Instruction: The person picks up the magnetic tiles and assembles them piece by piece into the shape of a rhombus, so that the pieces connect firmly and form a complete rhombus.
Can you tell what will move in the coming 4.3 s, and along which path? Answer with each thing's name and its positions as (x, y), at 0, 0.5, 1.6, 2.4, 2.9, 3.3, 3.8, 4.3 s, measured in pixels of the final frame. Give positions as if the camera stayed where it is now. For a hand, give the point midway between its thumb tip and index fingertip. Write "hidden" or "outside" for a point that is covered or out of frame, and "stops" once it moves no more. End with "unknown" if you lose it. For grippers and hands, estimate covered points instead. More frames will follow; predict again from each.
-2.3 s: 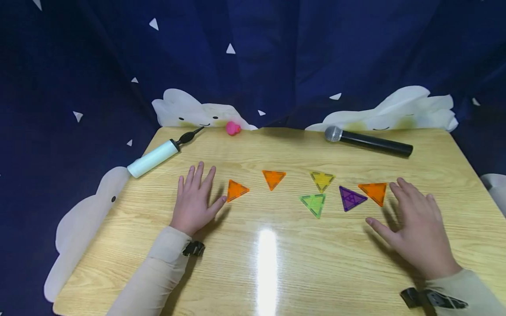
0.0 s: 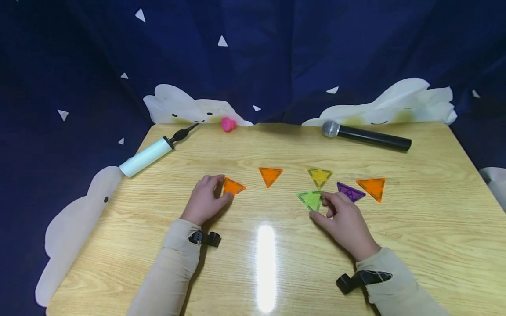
orange triangular magnetic tile: (232, 187) (232, 187) (233, 193) (236, 194) (242, 196) (246, 200) (251, 203) (253, 202)
green triangular magnetic tile: (311, 200) (310, 200) (309, 203) (308, 203) (306, 204) (305, 207) (302, 209) (300, 211)
left hand: (230, 186) (230, 185) (229, 187) (233, 191) (239, 195) (243, 199) (247, 202) (250, 203)
right hand: (317, 204) (315, 205) (316, 202) (314, 203) (313, 204) (311, 206) (308, 209) (306, 210)

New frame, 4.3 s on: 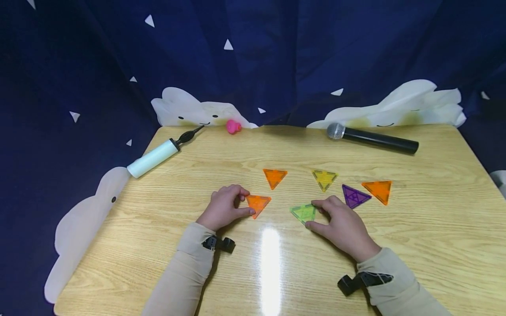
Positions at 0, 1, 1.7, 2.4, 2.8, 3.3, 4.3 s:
orange triangular magnetic tile: (258, 204) (263, 204) (267, 205) (267, 204) (270, 205) (273, 206) (276, 206)
green triangular magnetic tile: (304, 213) (302, 215) (301, 225) stops
left hand: (254, 204) (260, 204) (264, 204) (264, 205) (267, 205) (270, 206) (273, 207)
right hand: (311, 213) (308, 215) (309, 222) (302, 226) stops

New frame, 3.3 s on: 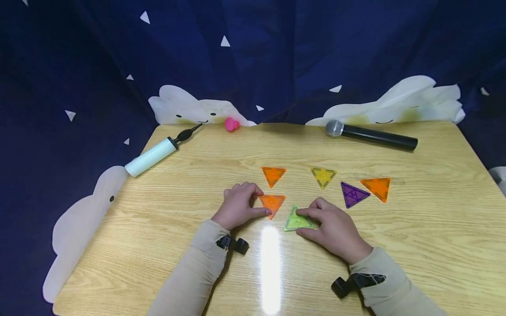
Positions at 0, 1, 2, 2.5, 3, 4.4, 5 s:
orange triangular magnetic tile: (272, 204) (275, 204) (278, 208) (288, 211) (293, 213) (297, 214) (294, 217)
green triangular magnetic tile: (296, 221) (297, 221) (307, 208) stops
left hand: (269, 204) (271, 205) (274, 212) (281, 216) (287, 218) (291, 219) (273, 182)
right hand: (298, 222) (298, 221) (316, 210) (314, 209) (319, 206) (321, 201) (322, 201)

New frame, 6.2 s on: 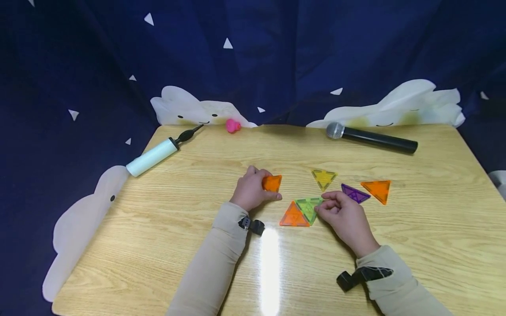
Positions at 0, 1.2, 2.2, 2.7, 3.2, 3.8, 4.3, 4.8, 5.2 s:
orange triangular magnetic tile: (273, 183) (273, 192) (277, 200) (278, 201) (280, 202) (281, 203) (282, 204) (285, 209) (286, 209)
left hand: (279, 187) (278, 197) (275, 206) (277, 209) (278, 212) (278, 212) (280, 210) (287, 214) (287, 215)

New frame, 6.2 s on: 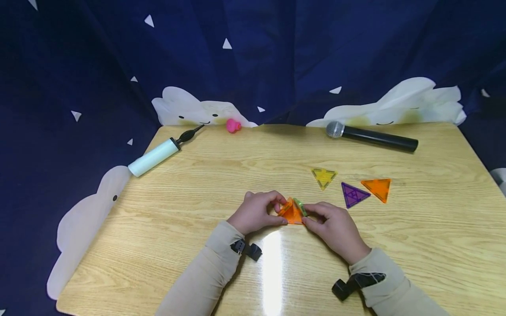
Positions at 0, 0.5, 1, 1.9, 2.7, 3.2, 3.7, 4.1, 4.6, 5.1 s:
orange triangular magnetic tile: (294, 217) (294, 217) (294, 217) (294, 216) (268, 196) (259, 191) (256, 189) stops
orange triangular magnetic tile: (286, 208) (288, 209) (288, 210) (286, 210) (260, 191) (252, 187) (250, 184) stops
green triangular magnetic tile: (300, 207) (299, 207) (299, 207) (296, 204) (271, 186) (261, 180) (258, 176) stops
left hand: (288, 213) (289, 214) (290, 213) (293, 211) (269, 194) (260, 188) (261, 181) (284, 180) (312, 185) (340, 194)
right hand: (304, 214) (303, 214) (304, 214) (313, 209) (350, 200) (368, 195) (383, 188) (385, 186) stops

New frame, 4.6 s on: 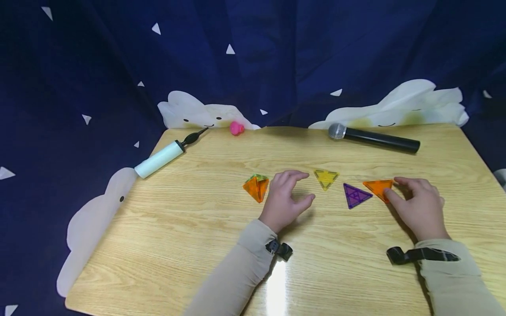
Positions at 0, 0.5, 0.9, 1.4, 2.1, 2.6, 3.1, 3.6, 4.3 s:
purple triangular magnetic tile: (355, 196) (355, 196) (357, 196) (358, 197) (360, 200) (362, 207) (361, 214) stops
left hand: (314, 186) (341, 194) (356, 200) (358, 198) (358, 202) (359, 208) (358, 215) stops

